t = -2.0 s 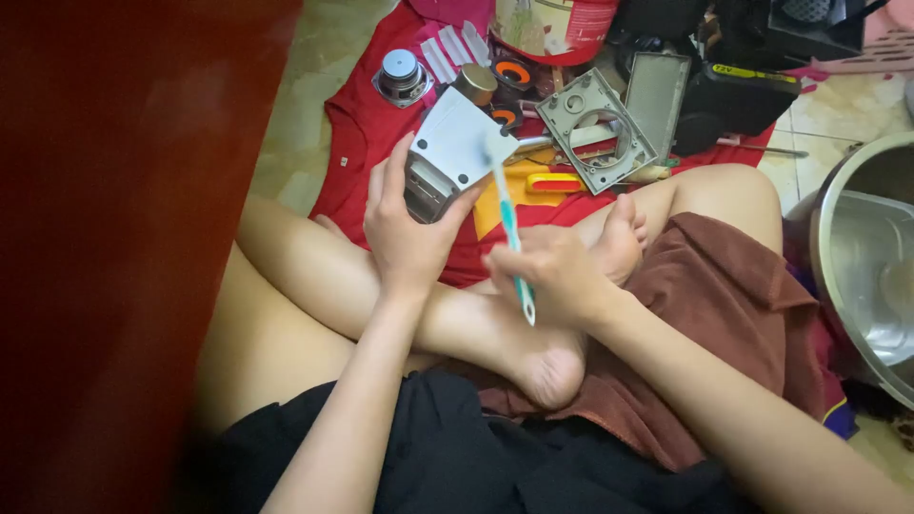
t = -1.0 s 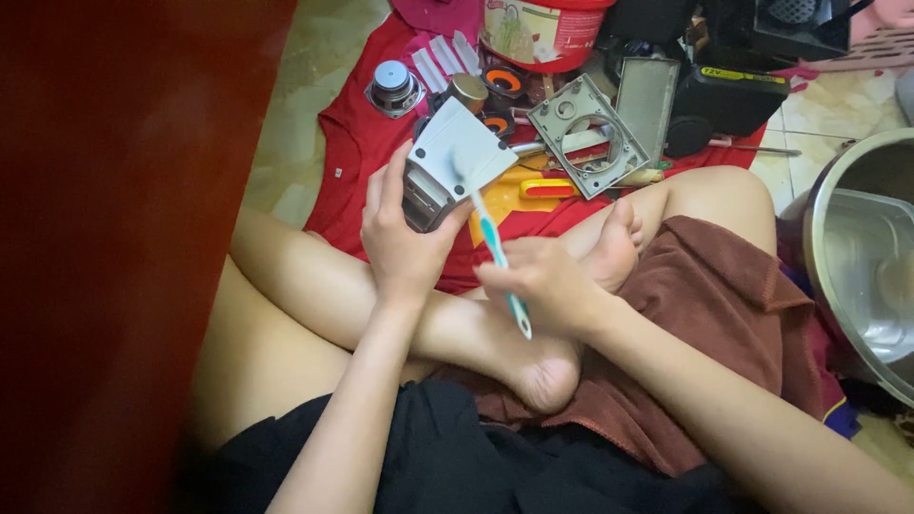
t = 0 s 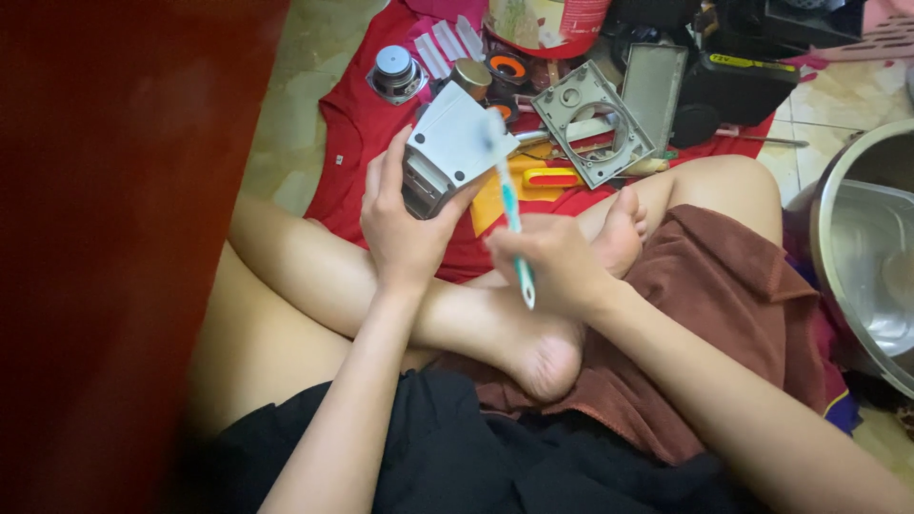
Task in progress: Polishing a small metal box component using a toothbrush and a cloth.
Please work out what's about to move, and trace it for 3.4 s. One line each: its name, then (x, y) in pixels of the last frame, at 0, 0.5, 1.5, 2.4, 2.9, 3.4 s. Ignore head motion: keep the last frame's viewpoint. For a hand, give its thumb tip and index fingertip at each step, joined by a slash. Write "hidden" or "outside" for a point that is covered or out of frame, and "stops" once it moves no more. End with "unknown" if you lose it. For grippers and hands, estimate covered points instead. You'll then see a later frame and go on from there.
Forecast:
small silver box housing: (451, 146) (453, 147) (453, 151) (469, 160) (486, 167) (487, 171)
white and teal toothbrush: (511, 210) (502, 223) (525, 204) stops
left hand: (481, 185)/(413, 127) (484, 187)/(413, 130) (482, 188)/(413, 131) (491, 212)/(438, 136) (491, 223)/(458, 141) (490, 221)/(464, 140)
right hand: (493, 251)/(510, 266) (492, 256)/(508, 274) (499, 237)/(523, 256) (490, 224)/(519, 253) stops

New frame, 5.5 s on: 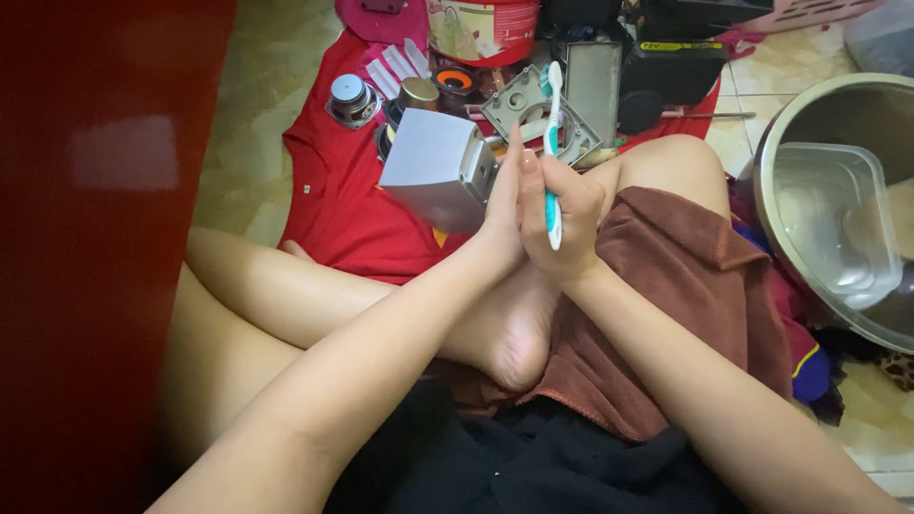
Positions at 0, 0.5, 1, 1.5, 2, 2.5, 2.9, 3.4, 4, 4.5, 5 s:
small silver box housing: (438, 168) (433, 180) (428, 184) (432, 187) (401, 173) stops
white and teal toothbrush: (551, 154) (533, 156) (495, 172) (473, 187) (441, 219) (447, 218) (441, 225) (448, 214) (438, 227) (451, 214) (437, 239)
left hand: (528, 166)/(517, 126) (533, 199)/(527, 161) (361, 233)/(376, 215) (402, 173)/(412, 180) (387, 171)/(387, 167) (378, 166)/(383, 167) stops
right hand: (526, 151)/(518, 211) (506, 154)/(509, 204) (461, 189)/(493, 225) (440, 203)/(482, 236) (416, 247)/(457, 265) (420, 244)/(454, 261) (418, 247)/(451, 265) (417, 242)/(454, 261) (420, 248)/(454, 266) (423, 241)/(454, 261) (420, 264)/(452, 281)

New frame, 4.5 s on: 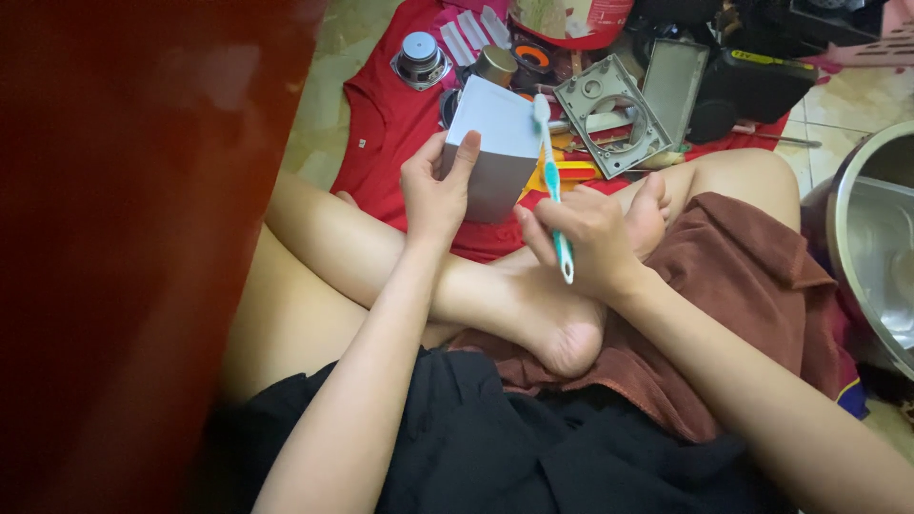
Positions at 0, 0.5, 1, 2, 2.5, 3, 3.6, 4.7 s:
white and teal toothbrush: (553, 188) (533, 212) (545, 210) (534, 226) (548, 213) (550, 214) (539, 221) (511, 213)
left hand: (478, 133)/(473, 136) (478, 131)/(474, 135) (478, 130)/(474, 135) (479, 133)/(474, 136) (479, 133)/(474, 137) (480, 135)/(473, 140) (482, 140)/(475, 144) (440, 130)/(464, 147)
right hand: (519, 213)/(546, 237) (512, 235)/(541, 257) (517, 233)/(542, 258) (519, 247)/(549, 273) (524, 235)/(552, 262) (521, 240)/(548, 265) (510, 245)/(541, 269) (489, 235)/(524, 257)

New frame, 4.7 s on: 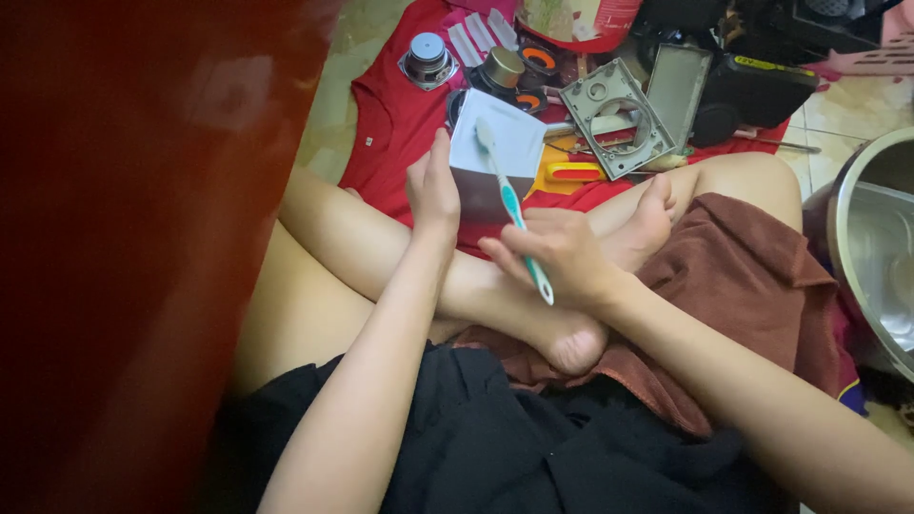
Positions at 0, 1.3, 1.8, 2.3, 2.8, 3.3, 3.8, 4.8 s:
small silver box housing: (494, 160) (509, 148) stops
white and teal toothbrush: (514, 211) (564, 173) (564, 170) (565, 172) (579, 169) (606, 156) (612, 153) (506, 198)
brown cloth: (710, 314) (710, 314) (710, 314) (724, 314) (718, 309) (691, 317) (683, 308) (657, 310)
left hand: (443, 129)/(468, 146) (576, 322)/(528, 371) (598, 357)/(544, 394) (594, 354)/(530, 352) (578, 346)/(538, 354) (587, 254)/(561, 289) (562, 154)/(531, 179) (387, 126)/(411, 139)
right hand: (492, 233)/(527, 255) (540, 177)/(563, 223) (538, 177)/(563, 222) (540, 176)/(563, 224) (554, 174)/(576, 217) (579, 164)/(591, 212) (582, 153)/(586, 202) (489, 259)/(505, 245)

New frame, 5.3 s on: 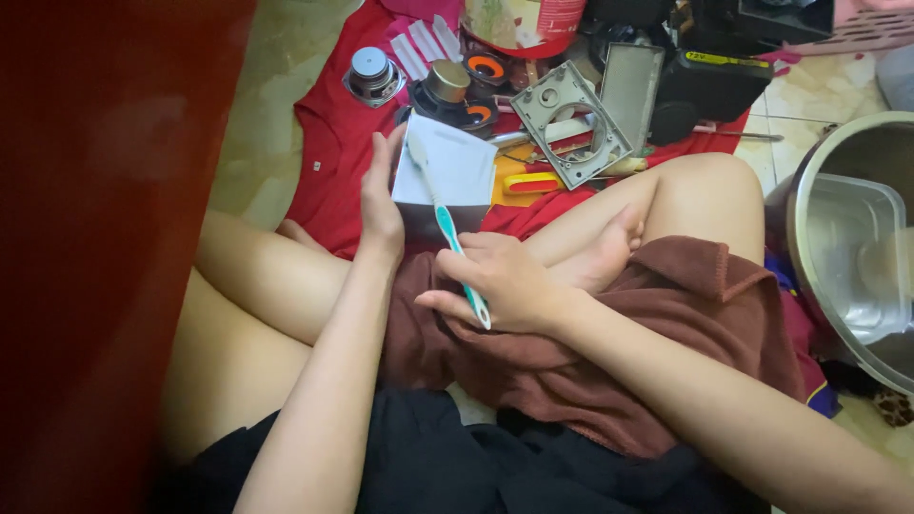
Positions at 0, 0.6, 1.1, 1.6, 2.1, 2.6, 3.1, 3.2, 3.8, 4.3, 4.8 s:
white and teal toothbrush: (448, 231) (448, 239) (463, 225) (459, 228) (459, 234) (466, 218) (452, 232) (462, 216) (452, 236) (461, 230) (473, 220)
left hand: (380, 130)/(411, 119) (360, 132)/(416, 131) (361, 133)/(419, 137) (361, 133)/(417, 136) (356, 137)/(414, 140) (359, 132)/(417, 139) stops
right hand: (424, 296)/(450, 281) (426, 295)/(460, 287) (436, 276)/(459, 276) (436, 278)/(456, 280) (434, 279)/(459, 280) (435, 270)/(457, 271) (431, 280)/(456, 281) (437, 267)/(457, 271) (433, 278)/(460, 285) (439, 270)/(463, 279) (444, 267)/(467, 279)

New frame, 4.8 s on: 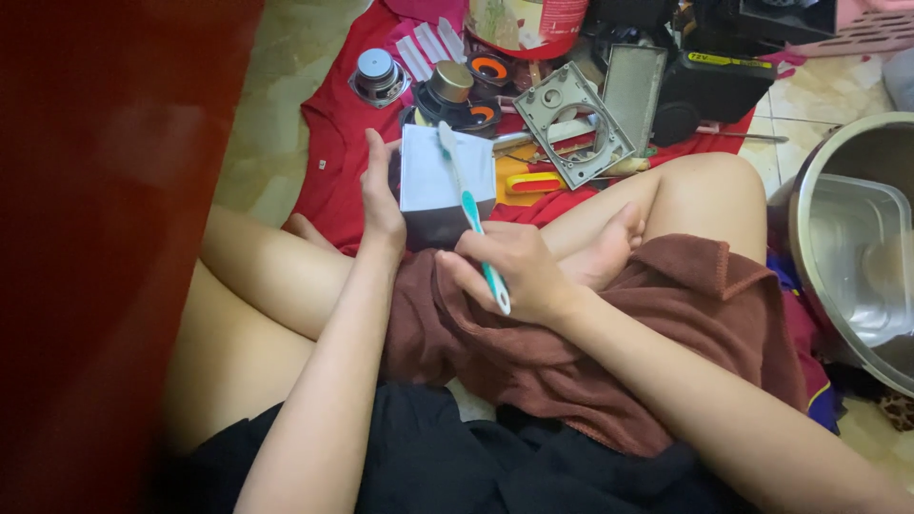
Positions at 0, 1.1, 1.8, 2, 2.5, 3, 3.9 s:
white and teal toothbrush: (473, 217) (453, 254) (462, 266) (461, 269) (482, 236) stops
left hand: (364, 130)/(420, 137) (363, 133)/(415, 139) (362, 130)/(416, 137) (363, 128)/(417, 134) (361, 132)/(415, 137) (361, 135)/(417, 140) (371, 157)/(393, 163)
right hand: (444, 263)/(467, 275) (435, 298)/(475, 303) (444, 308)/(487, 312) (445, 304)/(486, 313) (455, 276)/(492, 291) (460, 274)/(490, 288) (460, 261)/(494, 283)

